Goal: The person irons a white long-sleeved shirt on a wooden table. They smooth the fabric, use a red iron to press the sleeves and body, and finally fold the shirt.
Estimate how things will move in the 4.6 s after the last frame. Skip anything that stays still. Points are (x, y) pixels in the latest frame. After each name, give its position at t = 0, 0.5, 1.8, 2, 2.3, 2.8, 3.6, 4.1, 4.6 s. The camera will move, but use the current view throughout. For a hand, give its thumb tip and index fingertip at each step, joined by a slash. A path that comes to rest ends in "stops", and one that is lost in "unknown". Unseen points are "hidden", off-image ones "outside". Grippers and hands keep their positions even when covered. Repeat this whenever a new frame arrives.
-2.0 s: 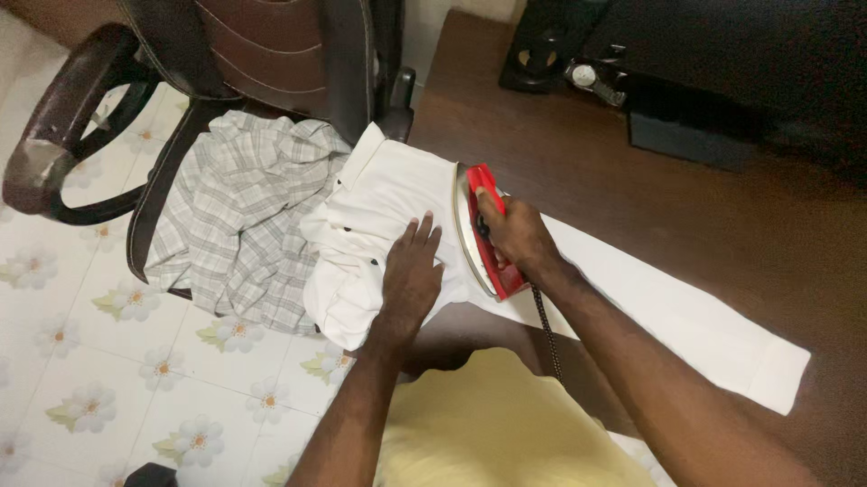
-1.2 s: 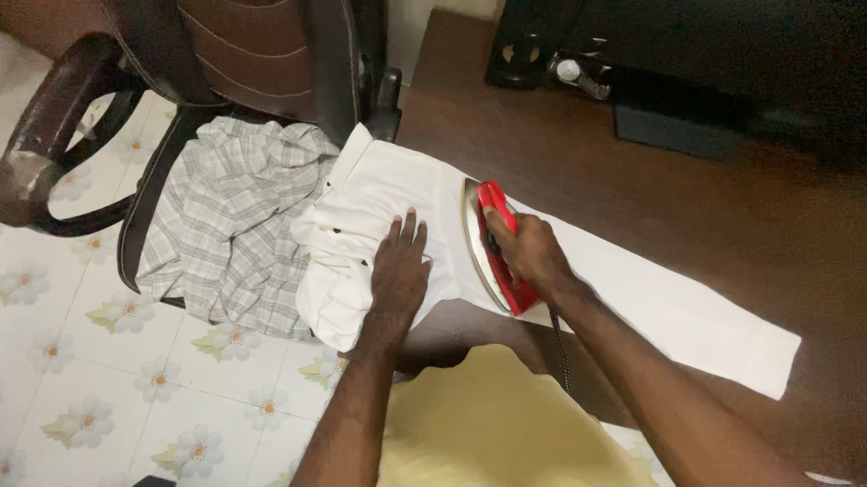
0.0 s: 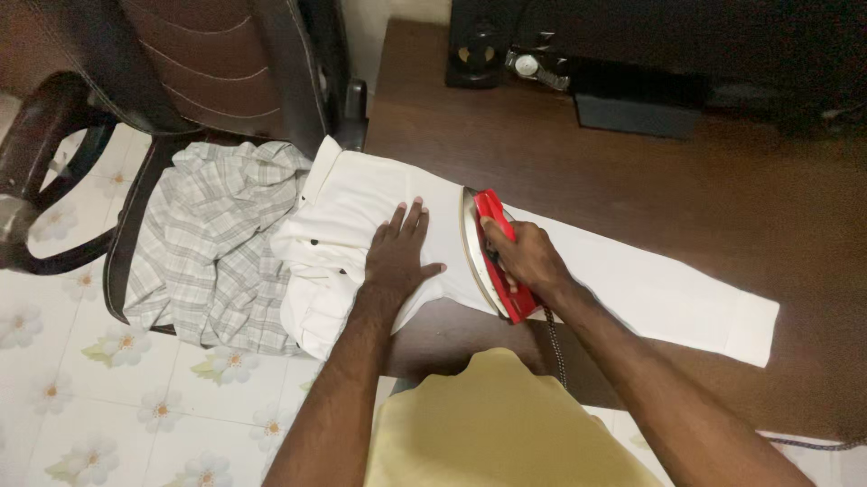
red iron: (494, 256) (505, 252) (554, 272) (567, 294) (574, 274) (595, 289) (614, 297) (627, 294) (652, 308)
left hand: (444, 270)/(424, 210) (443, 269)/(423, 209) (443, 269)/(423, 207) (442, 268)/(423, 207) (441, 269)/(420, 207) (437, 271)/(419, 207) (534, 305)/(531, 236) (524, 310)/(528, 241) (523, 308)/(529, 239)
right hand: (487, 222)/(504, 262) (500, 220)/(515, 260) (557, 235)/(562, 279) (570, 260)/(574, 304) (579, 238)/(580, 281) (604, 252)/(602, 297) (626, 261)/(620, 304) (640, 259)/(630, 302) (673, 271)/(661, 309)

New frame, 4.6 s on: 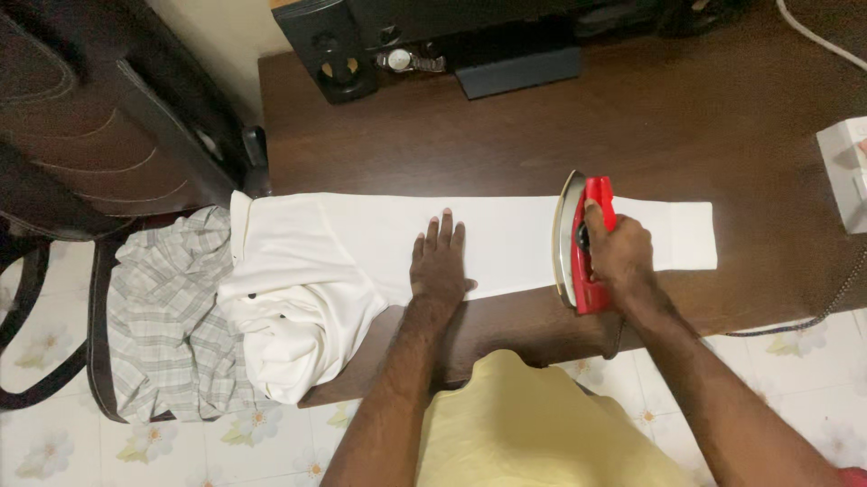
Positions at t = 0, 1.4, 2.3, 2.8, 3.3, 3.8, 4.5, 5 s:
red iron: (584, 243) (657, 249) (688, 242) (709, 242) (711, 239) (717, 243) (717, 282) (620, 294)
left hand: (475, 286)/(457, 221) (476, 288)/(458, 221) (473, 288)/(458, 223) (465, 268)/(458, 223) (466, 266)/(460, 221) (468, 267)/(462, 222) (474, 294)/(455, 233) (391, 288)/(366, 261)
right hand: (587, 203)/(594, 241) (678, 206)/(673, 246) (718, 193)/(707, 230) (725, 200)/(719, 238) (723, 194)/(717, 233) (728, 197)/(724, 236) (722, 246)/(730, 283) (612, 264)/(640, 305)

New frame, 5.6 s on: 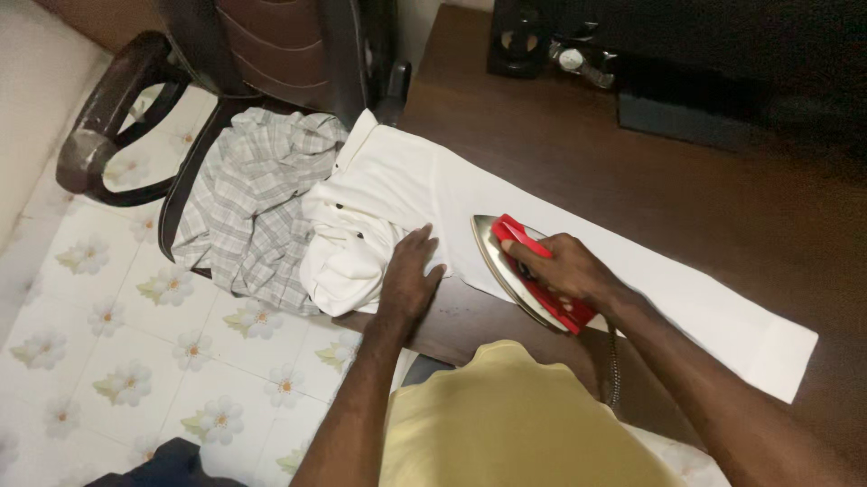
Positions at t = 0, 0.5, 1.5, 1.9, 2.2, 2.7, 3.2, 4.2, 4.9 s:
red iron: (531, 275) (484, 245) (481, 240) (478, 213) (501, 241) (511, 219) (541, 267) (583, 268) (619, 292)
right hand: (510, 247)/(537, 285) (463, 215)/(492, 256) (465, 201)/(491, 247) (468, 173)/(487, 217) (491, 201)/(511, 247) (501, 174)/(516, 218) (540, 227)/(552, 275) (591, 225)/(593, 272) (633, 252)/(631, 299)

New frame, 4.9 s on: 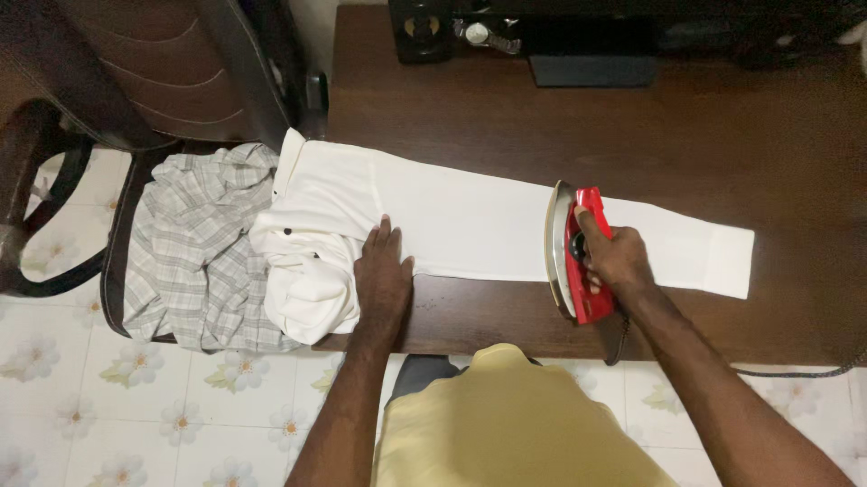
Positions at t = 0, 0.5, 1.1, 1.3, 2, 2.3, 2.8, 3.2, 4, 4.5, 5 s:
red iron: (578, 254) (604, 268) (660, 273) (670, 275) (705, 294) (745, 284) (778, 328) (855, 304) (863, 272) (830, 289) (811, 271)
left hand: (409, 262)/(393, 233) (407, 263)/(393, 233) (454, 250)/(437, 219) (533, 272)/(510, 225) (544, 285)/(529, 235) (546, 282)/(532, 233) (560, 276)/(547, 234) (625, 285)/(605, 248) (610, 283)/(593, 247) (612, 283)/(594, 248) (578, 281)/(556, 247)
right hand: (582, 214)/(591, 259) (613, 225)/(621, 272) (686, 231)/(678, 276) (698, 232)/(692, 277) (736, 255)/(725, 298) (785, 243)/(769, 288) (836, 293)/(799, 313) outside outside outside (793, 326)/(772, 319)

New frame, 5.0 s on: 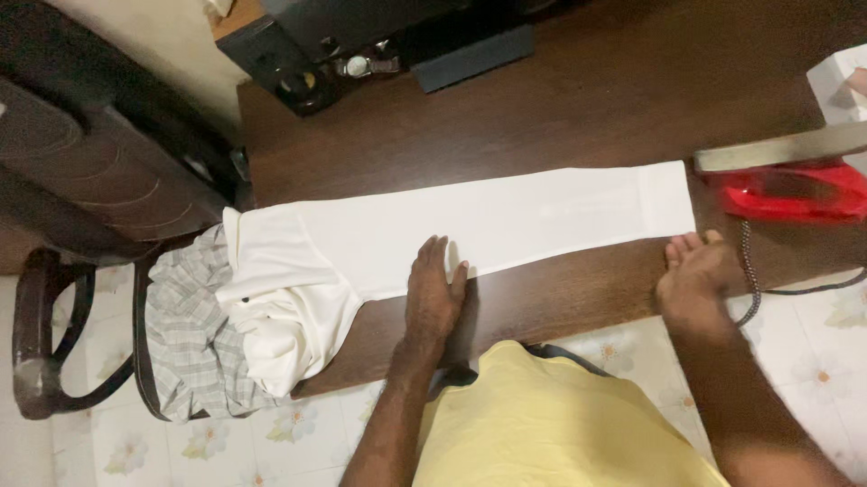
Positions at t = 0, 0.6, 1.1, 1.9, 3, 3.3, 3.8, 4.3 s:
white long-sleeved shirt: (333, 262) (337, 263) (353, 274) (396, 278) (399, 287) (398, 288) (379, 316) (344, 403)
left hand: (465, 264)/(442, 237) (343, 312)/(297, 304) (378, 320)/(374, 303) (248, 277)/(237, 267) (253, 289)/(256, 286) (242, 313)/(262, 303) (162, 432)/(192, 396) outside
right hand: (716, 234)/(703, 232) (489, 236)/(486, 216) (395, 235)/(395, 234) (364, 231)/(375, 203) (373, 211)/(388, 224) (377, 232)/(392, 240) (333, 273)/(351, 289) (252, 408)/(269, 423)

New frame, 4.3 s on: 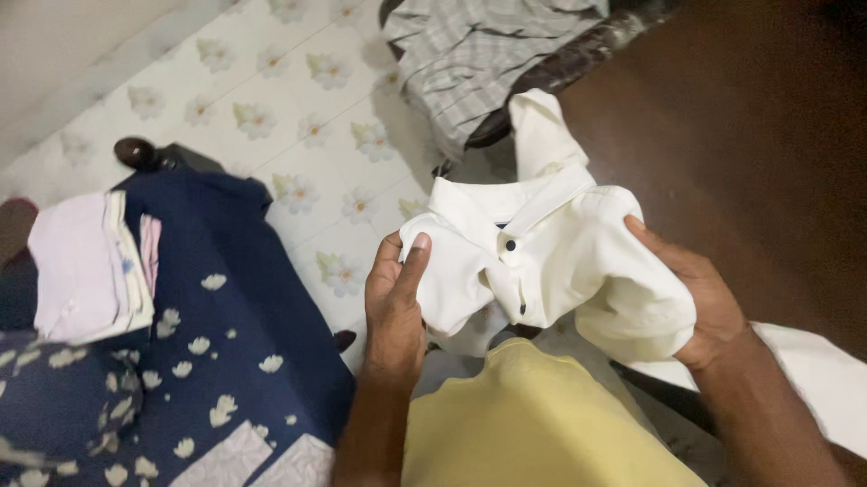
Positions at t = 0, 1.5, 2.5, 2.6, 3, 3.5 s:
white long-sleeved shirt: (539, 257) outside outside outside outside outside
left hand: (421, 241)/(430, 227) outside outside outside outside outside
right hand: (637, 225)/(599, 236) outside outside outside/(108, 481) outside outside

